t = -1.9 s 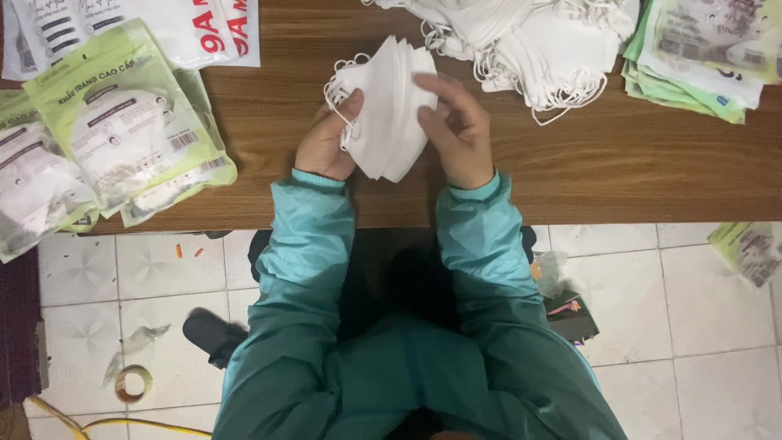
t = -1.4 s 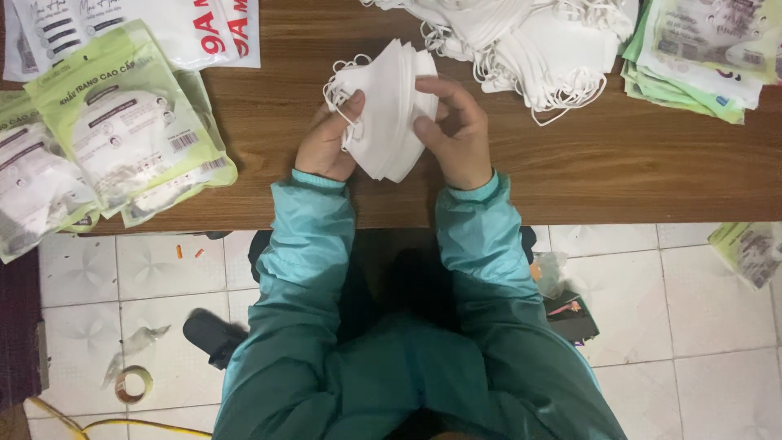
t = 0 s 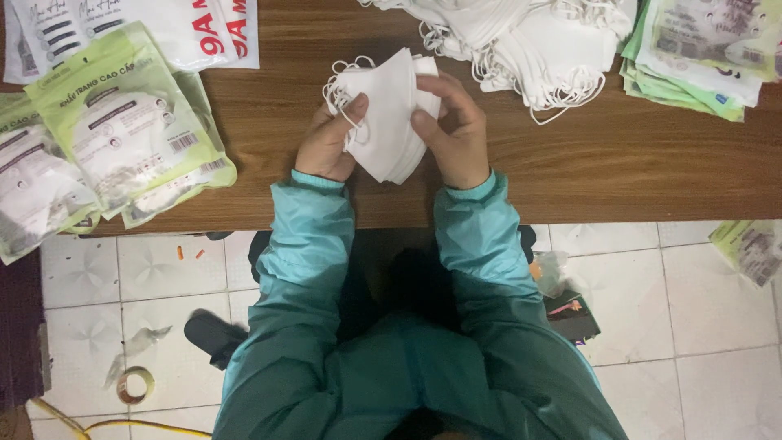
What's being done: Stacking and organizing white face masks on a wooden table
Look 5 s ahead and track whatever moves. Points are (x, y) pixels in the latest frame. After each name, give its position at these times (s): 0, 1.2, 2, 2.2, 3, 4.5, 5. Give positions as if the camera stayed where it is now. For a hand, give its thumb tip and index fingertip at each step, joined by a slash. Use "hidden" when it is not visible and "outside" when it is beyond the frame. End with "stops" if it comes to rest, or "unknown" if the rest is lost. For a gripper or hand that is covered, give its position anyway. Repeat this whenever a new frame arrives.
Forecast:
stack of white face masks: (385, 116) (270, 100) (161, 127) (158, 133) (296, 138) (388, 135) (379, 137)
green and clear plastic mask bag: (714, 31) (714, 31) (749, 2) outside (344, 191) (309, 137) (289, 120)
left hand: (363, 99)/(371, 78) (265, 95)/(263, 63) (175, 108)/(165, 61) (169, 105)/(160, 55) (257, 117)/(213, 74) (359, 134)/(354, 127) (341, 119)/(336, 96)
right hand: (414, 112)/(418, 84) (630, 74)/(627, 55) (695, 65)/(711, 58) (667, 3)/outside (391, 79)/(346, 108) (393, 146)/(386, 116) (379, 139)/(374, 126)

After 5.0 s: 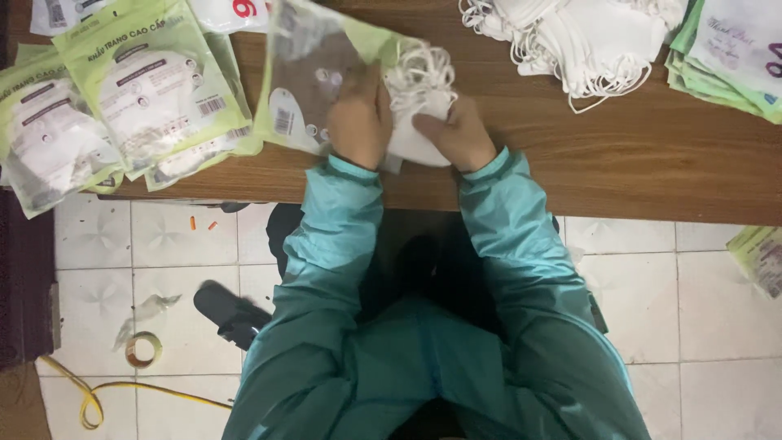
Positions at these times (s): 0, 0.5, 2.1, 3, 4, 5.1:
stack of white face masks: (418, 108) (396, 92) hidden hidden hidden hidden
green and clear plastic mask bag: (328, 83) (406, 90) (203, 23) (132, 26) stops
small bundle of white face masks: hidden hidden hidden hidden (548, 4) (453, 93)
left hand: (380, 86)/(377, 62) (473, 125)/(474, 99) (311, 112)/(302, 86) (370, 100)/(370, 81) (349, 90)/(352, 77) (375, 69)/(384, 66)
right hand: (418, 110)/(414, 96) (439, 99)/(439, 89) (226, 12)/(218, 7) (590, 31)/(624, 7) outside (448, 67)/(459, 26)

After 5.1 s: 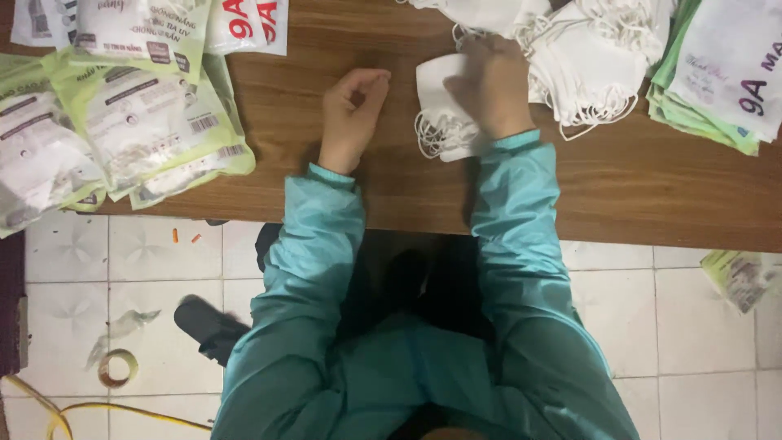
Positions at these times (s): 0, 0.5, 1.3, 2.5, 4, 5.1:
white face mask: (446, 88) (446, 88) (449, 89) (375, 107) stops
left hand: (382, 78)/(390, 76) (375, 96)/(384, 90) (383, 104)/(383, 89) (345, 92)/(353, 79) stops
right hand: (449, 80)/(460, 40) (468, 80)/(473, 30) (460, 72)/(467, 54) (490, 82)/(476, 49) (470, 80)/(464, 75) (467, 93)/(459, 78)

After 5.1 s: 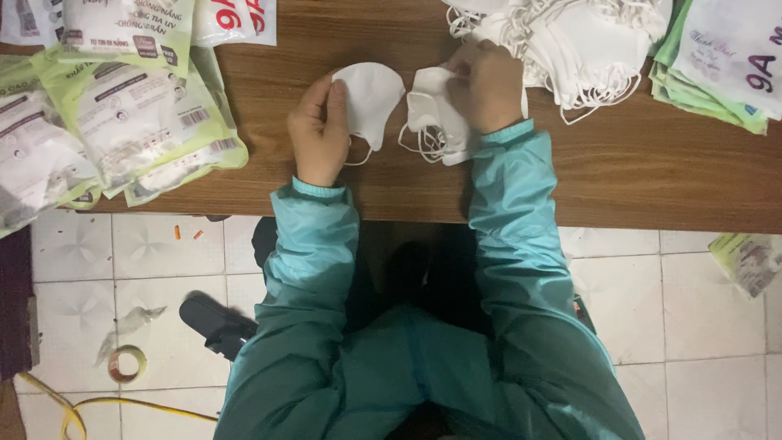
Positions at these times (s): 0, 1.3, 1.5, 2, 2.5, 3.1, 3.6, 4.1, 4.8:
white face mask: (370, 101) (366, 102) (368, 100) (378, 133) (365, 100) (358, 94) (386, 120) (388, 116) (368, 95)
white face mask: (440, 100) (435, 99) (415, 126) (406, 138) (370, 102) (360, 95) hidden hidden hidden
white face mask: hidden hidden hidden hidden (448, 100) (437, 94) (408, 120) (403, 114) (371, 97)
left hand: (338, 87)/(345, 73) (335, 88)/(341, 75) (344, 95)/(352, 80) (371, 112)/(385, 99) (333, 95)/(342, 108) (323, 90)/(329, 77) (366, 100)/(376, 88) (372, 105)/(373, 86) (336, 90)/(333, 73)
right hand: (462, 83)/(454, 67) (437, 60)/(436, 67) (417, 91)/(423, 89) (395, 105)/(400, 98) (468, 57)/(461, 48) (449, 77)/(451, 69) (417, 92)/(420, 89) (416, 92)/(419, 86) (464, 65)/(464, 59)

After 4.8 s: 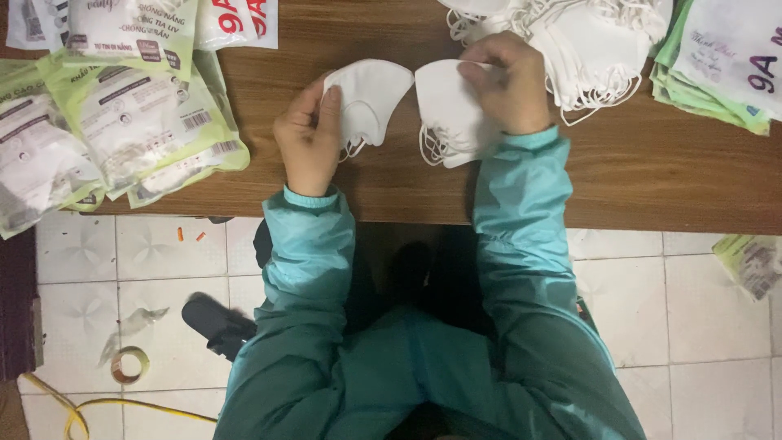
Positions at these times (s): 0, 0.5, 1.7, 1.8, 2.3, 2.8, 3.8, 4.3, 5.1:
white face mask: (368, 98) (385, 117) (363, 99) (363, 99) (363, 101) (370, 111) (388, 108) (366, 99) (387, 113)
white face mask: (452, 98) (409, 125) (367, 99) (367, 99) (367, 101) hidden hidden hidden hidden
white face mask: hidden hidden (457, 97) (457, 97) (461, 96) (424, 116) (393, 108) (370, 100) hidden
white face mask: hidden hidden hidden hidden hidden hidden hidden (458, 99) (405, 120)
left hand: (335, 93)/(333, 76) (361, 99)/(369, 86) (324, 88)/(323, 71) (323, 89)/(322, 71) (325, 88)/(326, 74) (349, 96)/(352, 79) (364, 112)/(382, 104) (336, 100)/(351, 85) (366, 99)/(374, 108)
right hand: (463, 67)/(463, 61) (419, 84)/(424, 80) (480, 91)/(467, 37) (474, 90)/(466, 39) (480, 68)/(472, 68) (438, 73)/(442, 70) (445, 75)/(443, 67) (478, 86)/(481, 51) (431, 88)/(439, 81)

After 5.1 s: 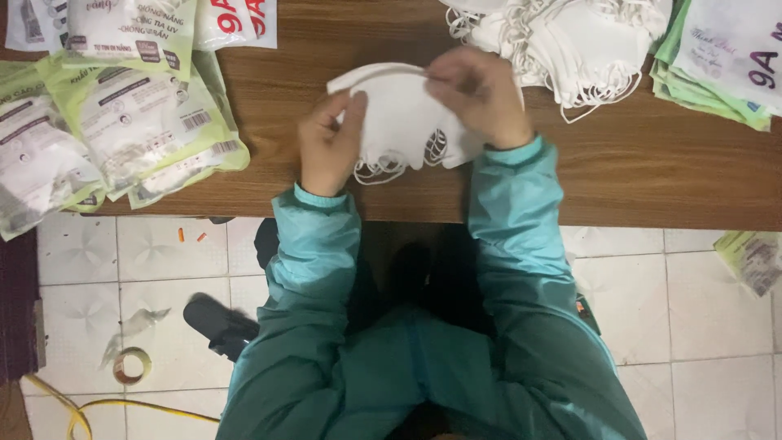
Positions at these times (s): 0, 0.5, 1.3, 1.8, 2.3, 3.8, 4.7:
white face mask: (385, 110) (339, 80) (351, 90) (376, 120) (384, 130) (365, 109) (354, 96)
white face mask: (403, 117) (347, 82) (357, 91) hidden hidden hidden hidden
white face mask: hidden (453, 109) (442, 118) (413, 139) (408, 142) (370, 115) hidden
white face mask: hidden hidden hidden hidden hidden (424, 141) (366, 102)
left hand: (363, 97)/(371, 105) (298, 80)/(309, 87) (317, 81)/(328, 103) (360, 104)/(367, 101) (379, 116)/(387, 109) (348, 99)/(348, 92) (320, 88)/(320, 82)
right hand: (429, 85)/(436, 78) (480, 100)/(490, 87) (450, 103)/(451, 91) (411, 114)/(420, 108) (402, 116)/(406, 110) (423, 109)/(430, 101) (451, 93)/(467, 80)

